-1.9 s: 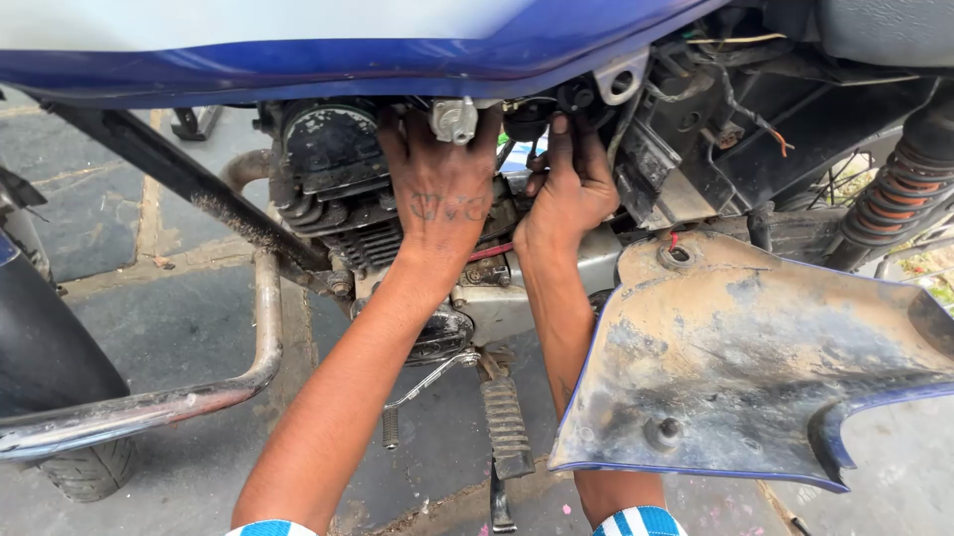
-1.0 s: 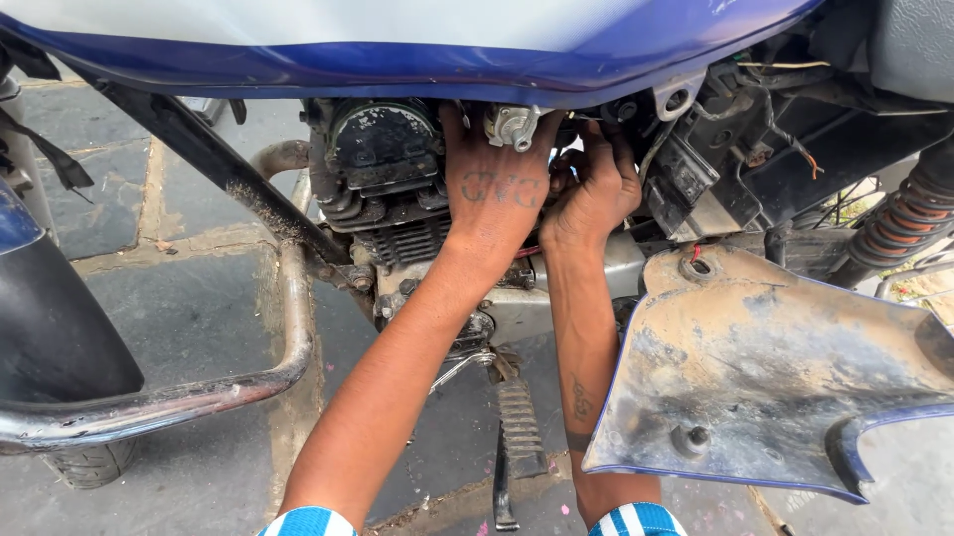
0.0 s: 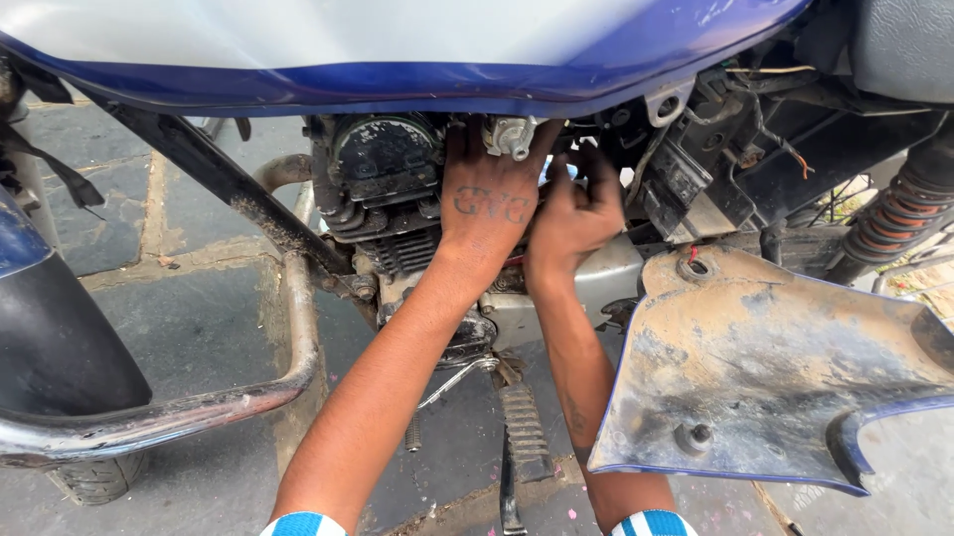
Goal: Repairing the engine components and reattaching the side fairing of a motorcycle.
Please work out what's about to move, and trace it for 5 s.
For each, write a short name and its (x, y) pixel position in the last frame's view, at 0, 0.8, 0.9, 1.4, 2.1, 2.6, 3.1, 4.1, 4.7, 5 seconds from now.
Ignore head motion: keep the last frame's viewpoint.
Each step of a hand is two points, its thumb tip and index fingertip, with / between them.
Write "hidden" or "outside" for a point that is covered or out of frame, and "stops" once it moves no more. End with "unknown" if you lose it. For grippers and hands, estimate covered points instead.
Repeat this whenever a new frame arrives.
left hand: (524, 160)/(557, 106) (521, 158)/(553, 105) (517, 163)/(552, 110) (515, 163)/(554, 107) (520, 165)/(550, 114) (541, 156)/(551, 109) (518, 165)/(555, 114) (511, 165)/(527, 119) (510, 172)/(526, 123) (517, 173)/(548, 118)
right hand: (563, 160)/(585, 140) (602, 140)/(629, 117) (578, 148)/(628, 118) (590, 141)/(631, 110) (573, 152)/(631, 120) (557, 155)/(601, 132) (560, 144)/(627, 113) (560, 157)/(601, 124) (565, 153)/(629, 129) (550, 158)/(604, 129)

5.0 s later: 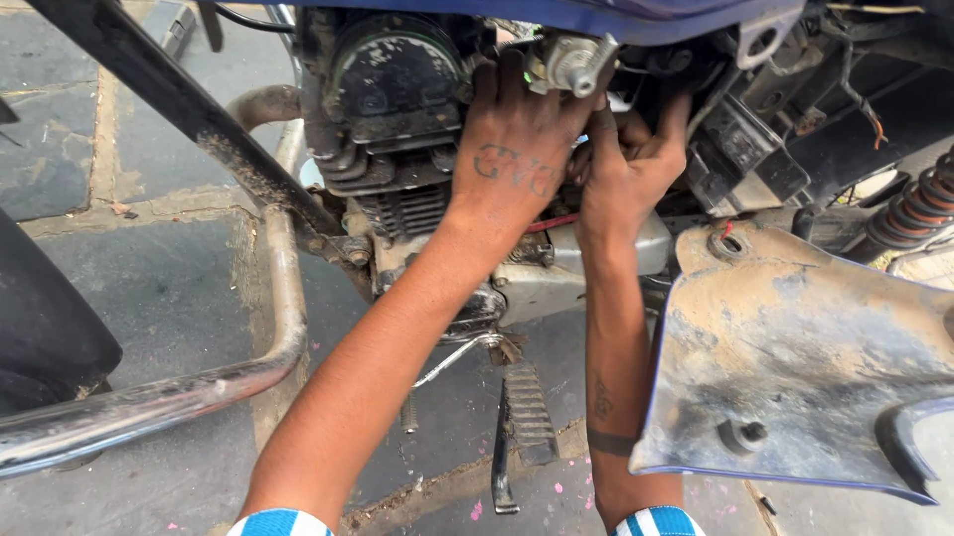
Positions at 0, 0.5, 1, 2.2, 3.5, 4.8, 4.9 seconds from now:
left hand: (555, 118)/(607, 46) (590, 133)/(602, 93) (589, 40)/(588, 46) (557, 57)/(542, 50) (557, 68)/(556, 73) (549, 75)/(538, 84) (555, 70)/(552, 78)
right hand: (600, 100)/(664, 66) (627, 108)/(630, 99) (657, 120)/(673, 95) (445, 391)/(438, 383) (436, 389)/(430, 380) (644, 158)/(655, 149) (649, 122)/(657, 110)

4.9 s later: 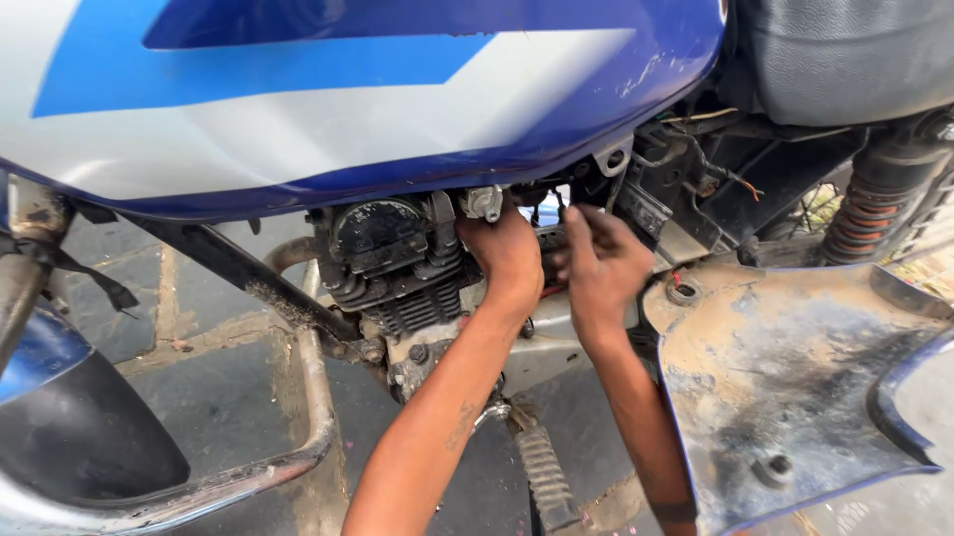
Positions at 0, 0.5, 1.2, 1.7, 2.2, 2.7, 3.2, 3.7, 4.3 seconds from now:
thin control cable with brass end fitting: hidden hidden (539, 189) (519, 182) (517, 189) (500, 187) hidden hidden (509, 187)
left hand: (501, 185)/(502, 189) (516, 241)/(533, 177) (507, 229)/(534, 179) (480, 222)/(490, 185) (471, 217)/(465, 178) (452, 213)/(441, 183) (464, 219)/(452, 175) (457, 216)/(437, 188) (462, 219)/(444, 179)
right hand: (578, 213)/(584, 201) (542, 181)/(522, 179) (530, 190)/(517, 179) (519, 196)/(515, 187) (488, 190)/(483, 180) (483, 183)/(473, 176) (465, 196)/(461, 192) (476, 189)/(470, 190) (484, 190)/(482, 186)

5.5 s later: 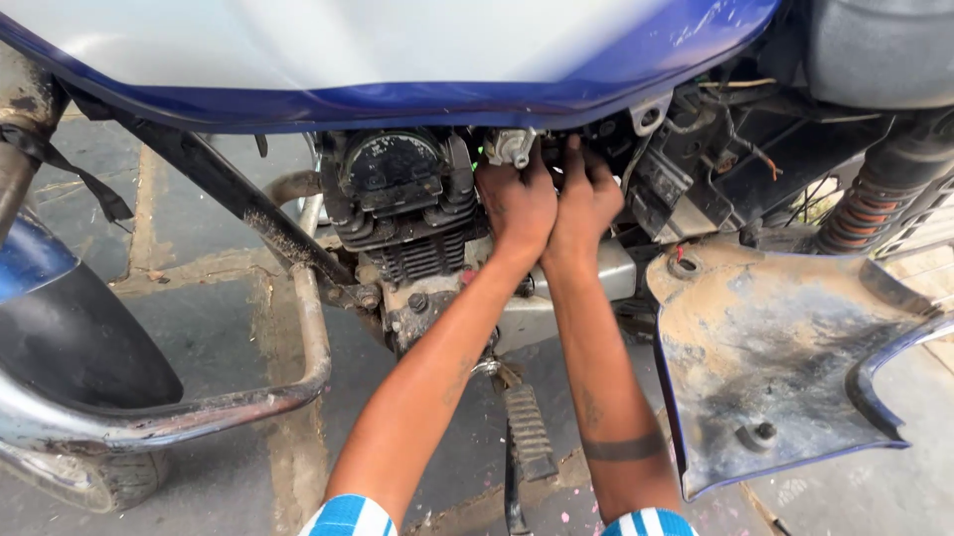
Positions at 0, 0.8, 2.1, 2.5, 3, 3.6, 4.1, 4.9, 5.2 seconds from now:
left hand: (536, 141)/(536, 139) (531, 145)/(527, 134) (532, 125)/(512, 120) (530, 134)/(517, 117) (532, 131)/(530, 120) (554, 146)/(541, 143) (558, 148)/(545, 146) (558, 130)/(512, 100) (548, 128)/(535, 126)
right hand: (572, 142)/(559, 144) (536, 186)/(554, 154) (575, 140)/(575, 127) (587, 139)/(584, 120) (573, 142)/(588, 127) (588, 147)/(605, 127) (627, 138)/(577, 150) (602, 131)/(583, 138) (585, 139)/(580, 132)

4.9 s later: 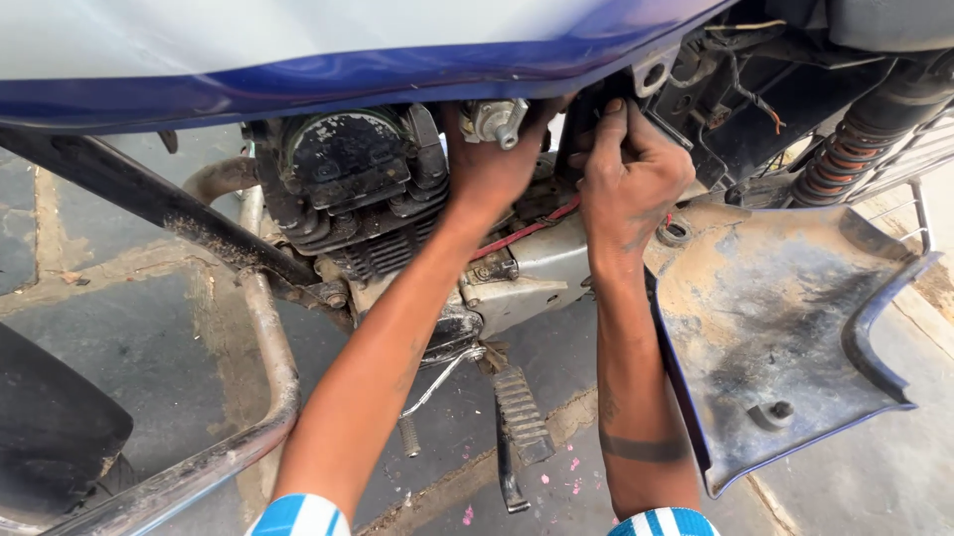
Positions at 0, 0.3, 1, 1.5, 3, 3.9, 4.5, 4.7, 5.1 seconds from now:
left hand: (568, 100)/(507, 65) (552, 97)/(535, 95) (562, 145)/(598, 83) (581, 147)/(606, 102) (605, 134)/(637, 100) (589, 142)/(590, 133) (490, 211)/(531, 139) (485, 169)/(461, 116) (464, 132)/(453, 119)
right hand: (619, 98)/(593, 106) (598, 108)/(588, 98) (581, 115)/(566, 99) (591, 121)/(583, 102) (565, 145)/(553, 137) (585, 132)/(578, 127) (590, 128)/(583, 130) (569, 137)/(560, 131) (569, 137)/(558, 135)

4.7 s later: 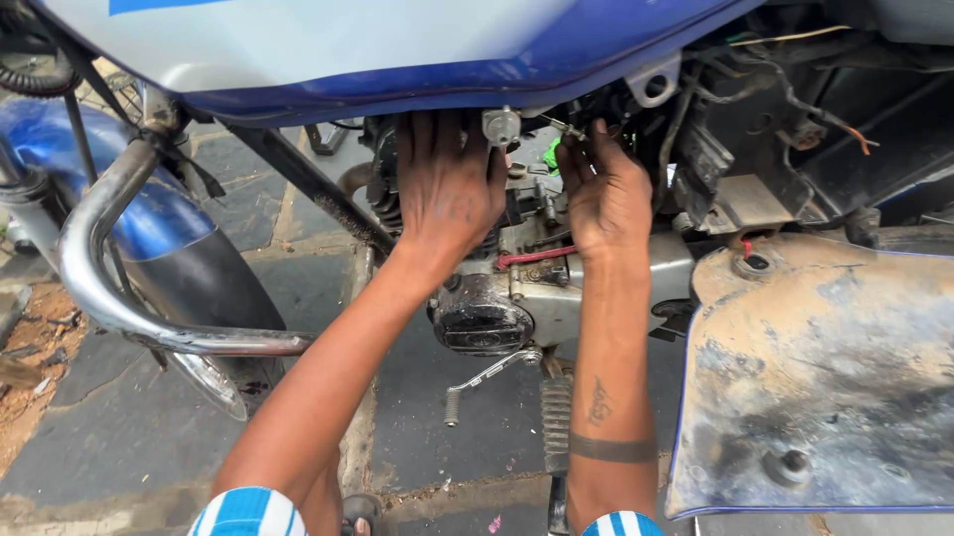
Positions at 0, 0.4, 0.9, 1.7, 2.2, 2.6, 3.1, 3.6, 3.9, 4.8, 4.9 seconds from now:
thin control cable with brass end fitting: (566, 130) (566, 127) (582, 125) (577, 118) (590, 118) hidden hidden hidden hidden hidden hidden
left hand: (499, 152)/(479, 105) (496, 123)/(492, 113) (499, 137)/(495, 96) (537, 164)/(549, 108) (550, 156)/(557, 103) (575, 172)/(625, 118) (557, 150)/(595, 103) (561, 147)/(591, 96) (565, 146)/(609, 92) (639, 118)/(638, 94) (610, 128)/(640, 82)
right hand: (602, 133)/(597, 128) (592, 129)/(588, 129) (624, 126)/(630, 121) (612, 121)/(617, 112) (623, 117)/(622, 113) (634, 138)/(648, 131) (616, 126)/(628, 116) (617, 126)/(625, 103) (609, 133)/(618, 112) (634, 139)/(636, 122) (622, 134)/(621, 123)

